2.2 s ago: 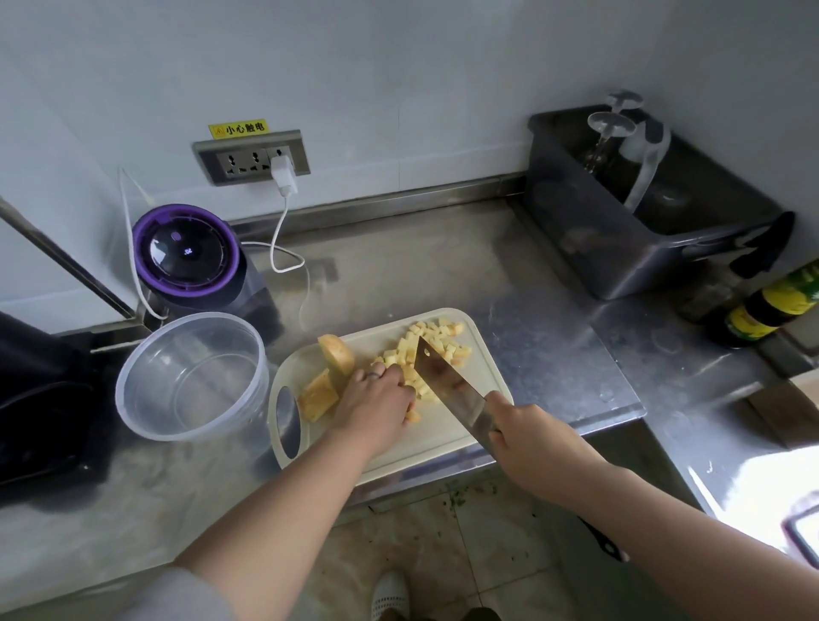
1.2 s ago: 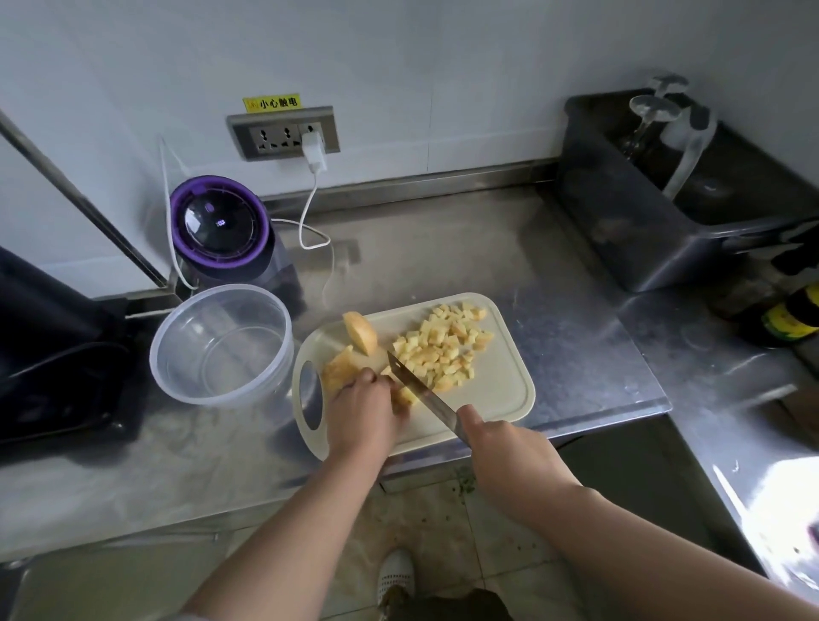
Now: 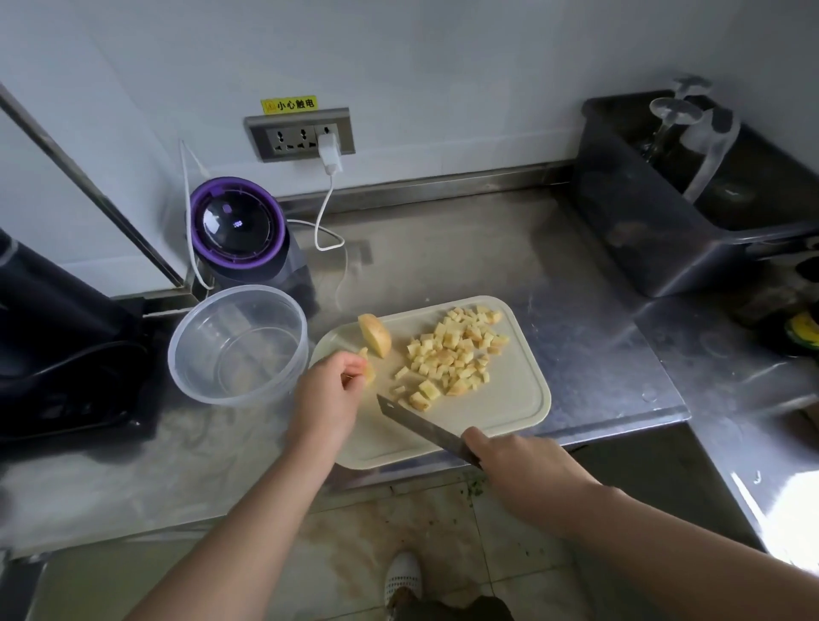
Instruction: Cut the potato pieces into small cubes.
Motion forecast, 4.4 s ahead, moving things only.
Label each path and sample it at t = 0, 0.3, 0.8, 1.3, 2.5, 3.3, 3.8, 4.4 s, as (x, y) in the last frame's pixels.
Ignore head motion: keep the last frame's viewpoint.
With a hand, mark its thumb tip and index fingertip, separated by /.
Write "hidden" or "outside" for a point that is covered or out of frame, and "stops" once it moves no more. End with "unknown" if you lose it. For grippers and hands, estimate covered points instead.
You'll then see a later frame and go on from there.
steel kitchen knife: (435, 433) (454, 407) (479, 385) (465, 425) (446, 403) (455, 372) (450, 383) (452, 388)
bunch of potato strips: (418, 396) (418, 396) (420, 370) (415, 396) hidden hidden hidden hidden
left hand: (358, 374)/(365, 362) (382, 360)/(388, 356) (415, 368)/(406, 362) (425, 405)/(414, 403) (354, 346)/(363, 334) (357, 404)/(355, 384) (361, 408)/(356, 384) (359, 411)/(358, 378)
right hand: (493, 458)/(463, 438) (513, 445)/(484, 418) (523, 425)/(511, 410) (533, 466)/(504, 446) (507, 415)/(474, 393) (490, 390)/(480, 377) (487, 399)/(478, 388) (488, 409)/(476, 383)

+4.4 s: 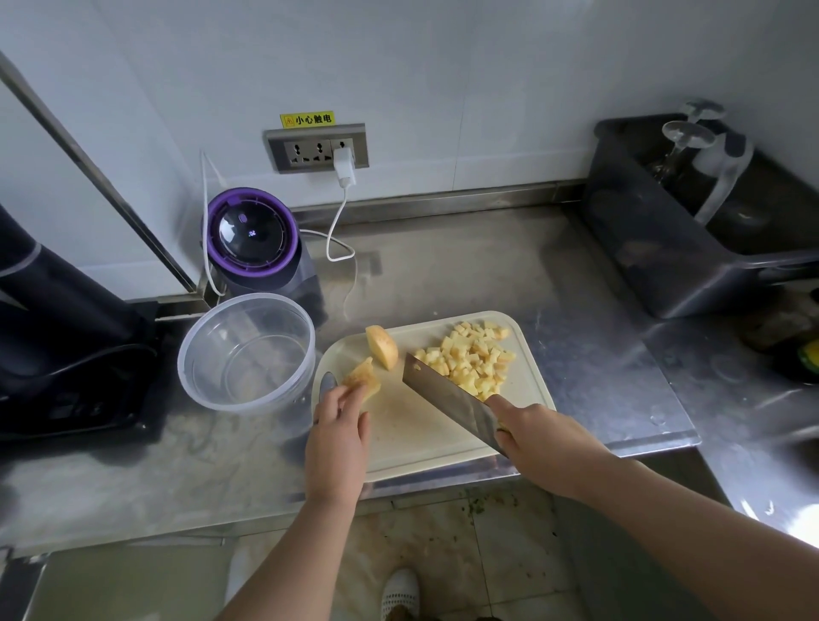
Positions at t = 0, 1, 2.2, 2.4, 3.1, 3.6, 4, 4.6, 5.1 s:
steel kitchen knife: (457, 403) (458, 401) (449, 416) (444, 414) (442, 416) (438, 416) (443, 414) (434, 419) (437, 421)
thick potato slice: (363, 382) (365, 386) (426, 413) (425, 415) (426, 416) (421, 415) stops
left hand: (363, 422)/(363, 389) (365, 399)/(357, 382) (418, 408)/(416, 405) (419, 413)/(416, 411) (414, 410)/(419, 415) (413, 411)/(419, 413) (416, 405)/(418, 410) stops
right hand: (493, 426)/(481, 398) (492, 425)/(480, 399) (502, 466)/(470, 434) (505, 462)/(470, 431) (510, 463)/(473, 429) (492, 465)/(463, 430) (502, 461)/(471, 431) (499, 467)/(464, 435) (498, 471)/(466, 439)

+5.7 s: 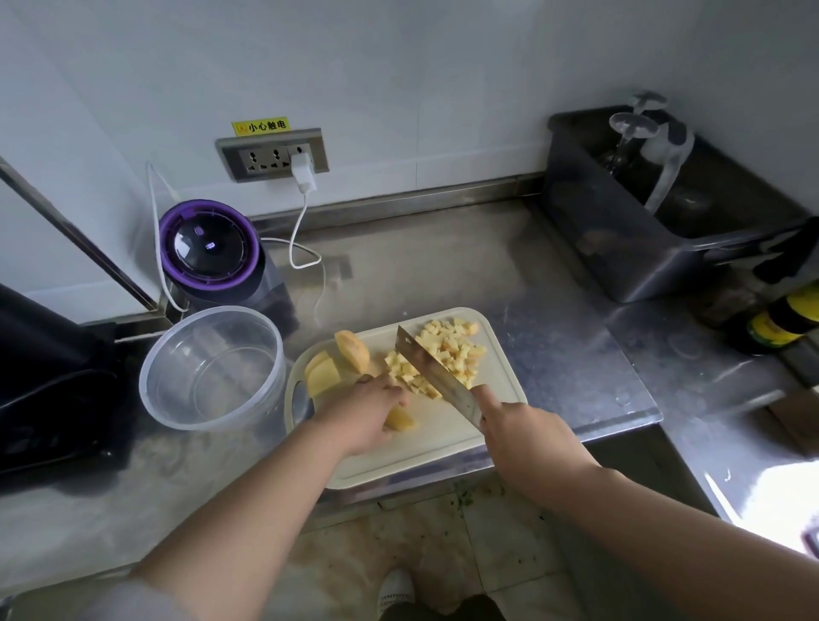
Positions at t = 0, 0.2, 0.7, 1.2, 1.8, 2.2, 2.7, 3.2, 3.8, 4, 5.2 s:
steel kitchen knife: (445, 382) (451, 387) (437, 396) (445, 395) (461, 393) (458, 419) (444, 420) (452, 421) (447, 424) (451, 417) (443, 421)
thick potato slice: (398, 419) (400, 418) (379, 411) (382, 412) (416, 406) (416, 412) (413, 415) (414, 414) (378, 413) (378, 412) (383, 428)
left hand: (390, 423)/(407, 393) (393, 421)/(402, 401) (391, 420)/(376, 390) (383, 417)/(374, 400) (421, 406)/(415, 387) (419, 415)/(408, 396) (416, 409)/(405, 404) (420, 407)/(408, 400) (375, 411)/(371, 375) (385, 424)/(377, 383) (375, 411)/(371, 392)
right hand: (498, 426)/(473, 384) (500, 430)/(477, 394) (487, 434)/(467, 401) (498, 439)/(475, 400) (508, 433)/(488, 402) (527, 462)/(492, 439) (511, 461)/(471, 430) (507, 465)/(482, 437) (503, 462)/(476, 436) (503, 459)/(477, 434) (490, 458)/(469, 435)

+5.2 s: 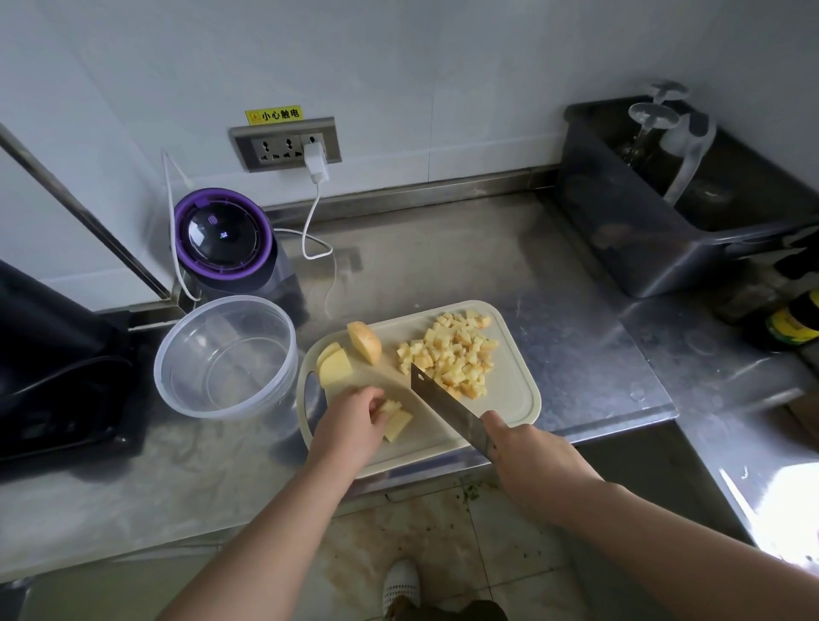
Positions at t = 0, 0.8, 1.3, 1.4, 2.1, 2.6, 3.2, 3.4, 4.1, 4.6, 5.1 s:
steel kitchen knife: (456, 414) (425, 423) (420, 400) (424, 397) (411, 408) (422, 392) (402, 413) (396, 413) (439, 388) (434, 401) (433, 400)
thick potato slice: (394, 420) (389, 420) (393, 403) (393, 403) (387, 404) (386, 407) (381, 410) (379, 411) (414, 392) hidden hidden
half-round potato slice: (328, 352) (328, 352) (328, 352) (328, 352) (328, 352) (328, 352) (328, 352) (328, 352) (328, 352) (337, 354) (342, 365)
left hand: (387, 403)/(383, 384) (398, 427)/(380, 395) (402, 403)/(384, 379) (403, 406)/(385, 383) (396, 405)/(379, 391) (398, 408)/(378, 387) (390, 409)/(371, 399) (382, 410)/(370, 396) (357, 369)/(347, 342) (339, 373)/(330, 344) (340, 381)/(336, 370)
right hand: (503, 451)/(482, 428) (490, 467)/(452, 433) (484, 440)/(450, 413) (482, 440)/(449, 406) (469, 447)/(440, 418) (464, 434)/(449, 406) (460, 453)/(430, 419) (447, 457)/(421, 420) (487, 421)/(468, 395) (483, 432)/(464, 413) (477, 433)/(460, 408)

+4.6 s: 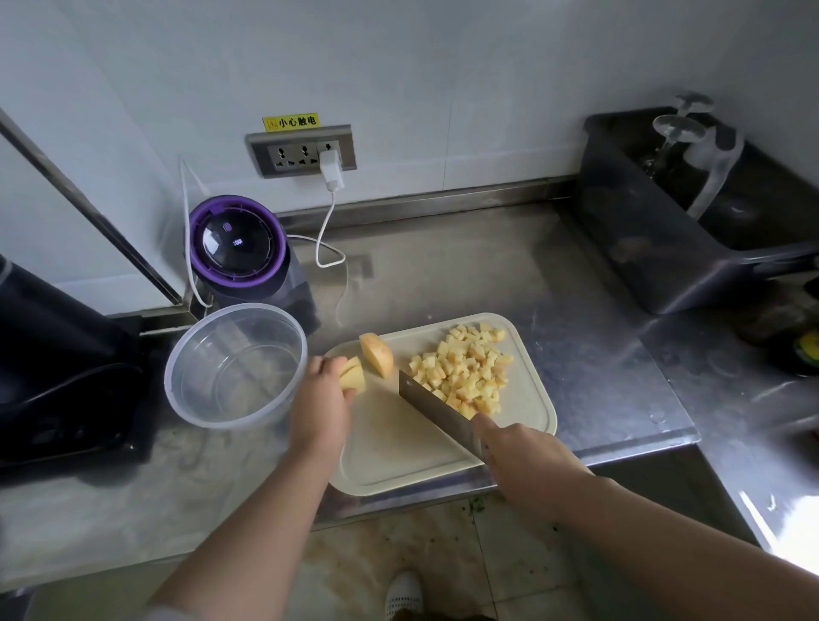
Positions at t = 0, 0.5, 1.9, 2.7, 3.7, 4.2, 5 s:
steel kitchen knife: (447, 417) (445, 416) (444, 415) (445, 413) (444, 432) (442, 436) (451, 428)
half-round potato slice: (352, 376) (356, 383) (358, 373) (362, 376) (399, 429) (402, 427) (405, 431)
half-round potato slice: (348, 365) (353, 377) hidden hidden (356, 381) stops
left hand: (350, 385)/(341, 355) (351, 393)/(347, 382) (359, 379)/(345, 366) (355, 382)/(346, 365) (398, 441)/(390, 403) (401, 436)/(398, 404) (413, 454)/(397, 403)
right hand: (497, 451)/(477, 431) (491, 452)/(473, 425) (489, 450)/(471, 420) (490, 443)/(470, 412) (491, 473)/(471, 445) (499, 480)/(471, 460) (492, 460)/(480, 440)

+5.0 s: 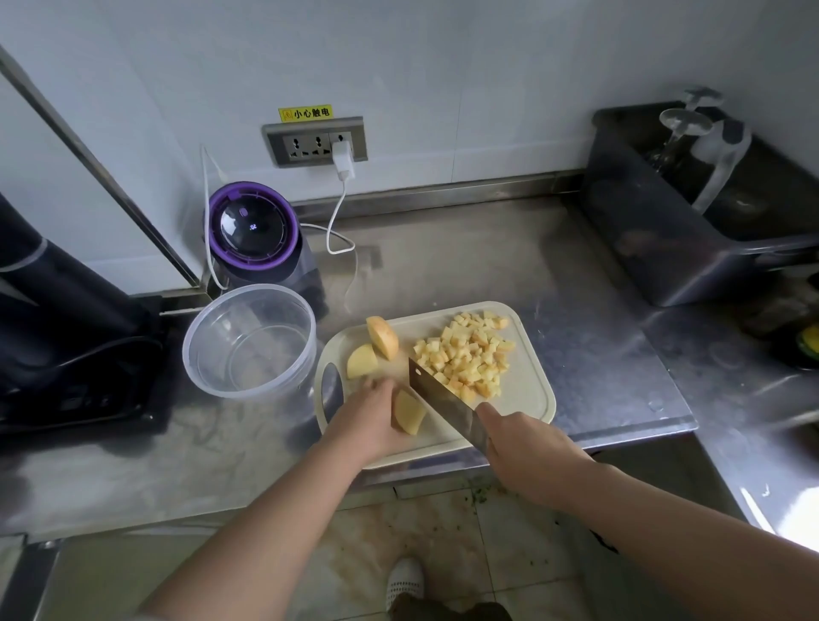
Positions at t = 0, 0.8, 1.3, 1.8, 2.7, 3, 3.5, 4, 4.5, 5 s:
steel kitchen knife: (452, 407) (430, 406) (419, 401) (414, 398) (417, 409) (416, 410) (417, 413) (410, 415) (417, 403) (420, 444)
half-round potato slice: (408, 411) (404, 400) (403, 402) (403, 403) (402, 405) (400, 407) (400, 407) (399, 412) (394, 410) (370, 427)
left hand: (415, 432)/(401, 384) (389, 395)/(394, 396) (394, 397)/(390, 393) (391, 399)/(389, 390) (392, 400)/(390, 395) (386, 399)/(386, 392) (389, 404)/(389, 398) (386, 405)/(388, 400) (369, 391)/(373, 384) (370, 440)/(378, 400)
right hand: (490, 437)/(479, 419) (477, 455)/(452, 427) (473, 450)/(444, 416) (466, 455)/(440, 414) (471, 463)/(441, 423) (458, 463)/(436, 417) (469, 470)/(441, 430) (457, 472)/(432, 419) (477, 446)/(442, 407) (504, 492)/(451, 450)

